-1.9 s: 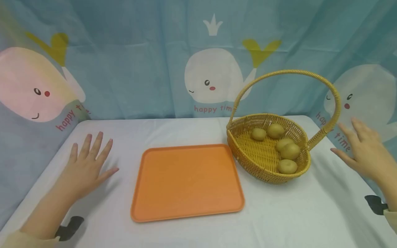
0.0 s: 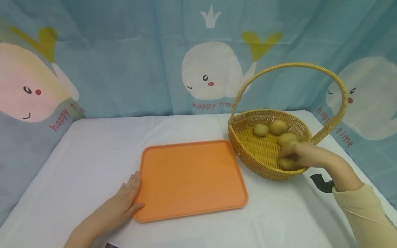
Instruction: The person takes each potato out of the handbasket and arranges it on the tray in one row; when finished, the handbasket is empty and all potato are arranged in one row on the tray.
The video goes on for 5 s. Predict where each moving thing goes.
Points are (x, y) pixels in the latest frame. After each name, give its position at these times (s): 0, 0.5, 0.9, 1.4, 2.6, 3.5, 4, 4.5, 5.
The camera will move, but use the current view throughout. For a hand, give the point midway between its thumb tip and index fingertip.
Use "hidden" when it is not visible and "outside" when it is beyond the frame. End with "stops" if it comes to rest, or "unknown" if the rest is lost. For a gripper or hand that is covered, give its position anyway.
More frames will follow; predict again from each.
yellow-brown potato: (287, 163) (285, 162) (280, 156) (261, 145) (188, 145) (161, 152) (153, 158) (153, 156) (151, 154)
left hand: (138, 191) (139, 184) stops
right hand: (283, 165) (281, 166) (273, 156) (256, 147) (180, 147) (153, 153) (152, 154) (149, 155) (148, 154)

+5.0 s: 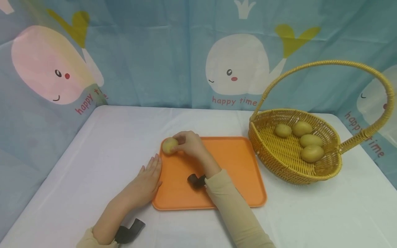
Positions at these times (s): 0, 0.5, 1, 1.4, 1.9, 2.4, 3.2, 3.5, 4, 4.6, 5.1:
yellow-brown potato: (312, 154) (312, 154) (312, 154) (312, 154) (312, 154) (312, 154) (312, 154) (312, 154) (305, 155) (303, 153) (299, 153)
right hand: (167, 145) (167, 145) (176, 139) (192, 136) (232, 138) (283, 140) (309, 144) (303, 144) (296, 151) (292, 153) (290, 152)

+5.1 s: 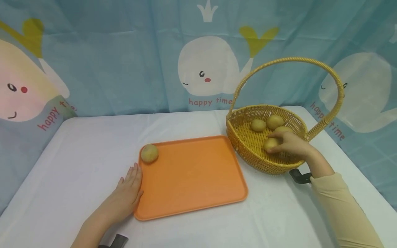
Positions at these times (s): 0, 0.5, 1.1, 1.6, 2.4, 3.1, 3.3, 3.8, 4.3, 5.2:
yellow-brown potato: (272, 145) (270, 146) (268, 148) (270, 141) (255, 141) (223, 145) (213, 146) (196, 149) (176, 148) (167, 148)
right hand: (265, 145) (264, 148) (264, 149) (264, 143) (248, 143) (218, 147) (208, 149) (190, 152) (170, 151) (160, 149)

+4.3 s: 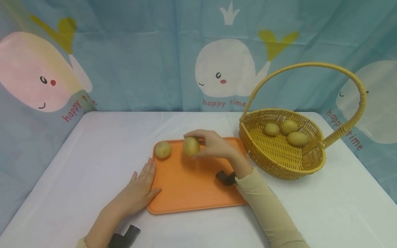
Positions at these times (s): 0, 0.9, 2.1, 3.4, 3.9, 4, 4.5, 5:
yellow-brown potato: (191, 146) (181, 145) stops
right hand: (184, 148) (173, 146) (176, 145) (177, 146) (177, 144) (178, 144) (179, 140) (197, 131)

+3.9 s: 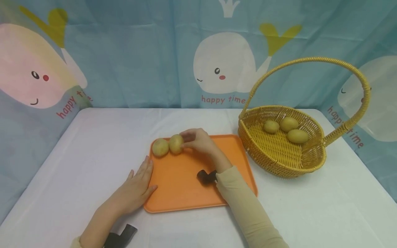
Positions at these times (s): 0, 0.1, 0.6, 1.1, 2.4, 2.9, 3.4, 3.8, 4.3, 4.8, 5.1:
yellow-brown potato: (298, 136) (298, 136) (298, 136) (298, 136) (298, 136) (298, 136) (290, 139) (288, 140) (286, 141) (280, 135) (275, 132)
right hand: (175, 142) (175, 141) (177, 138) (195, 128) (291, 108) (291, 124) (287, 135) (284, 139) (282, 140) (275, 134) (270, 132)

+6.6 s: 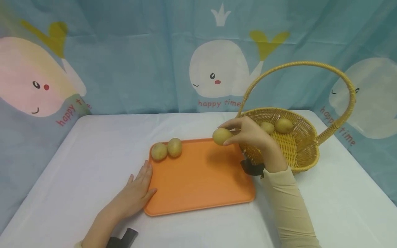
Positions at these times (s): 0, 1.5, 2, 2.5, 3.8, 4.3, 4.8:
yellow-brown potato: (223, 136) (191, 144) (190, 146) stops
right hand: (217, 137) (188, 145) stops

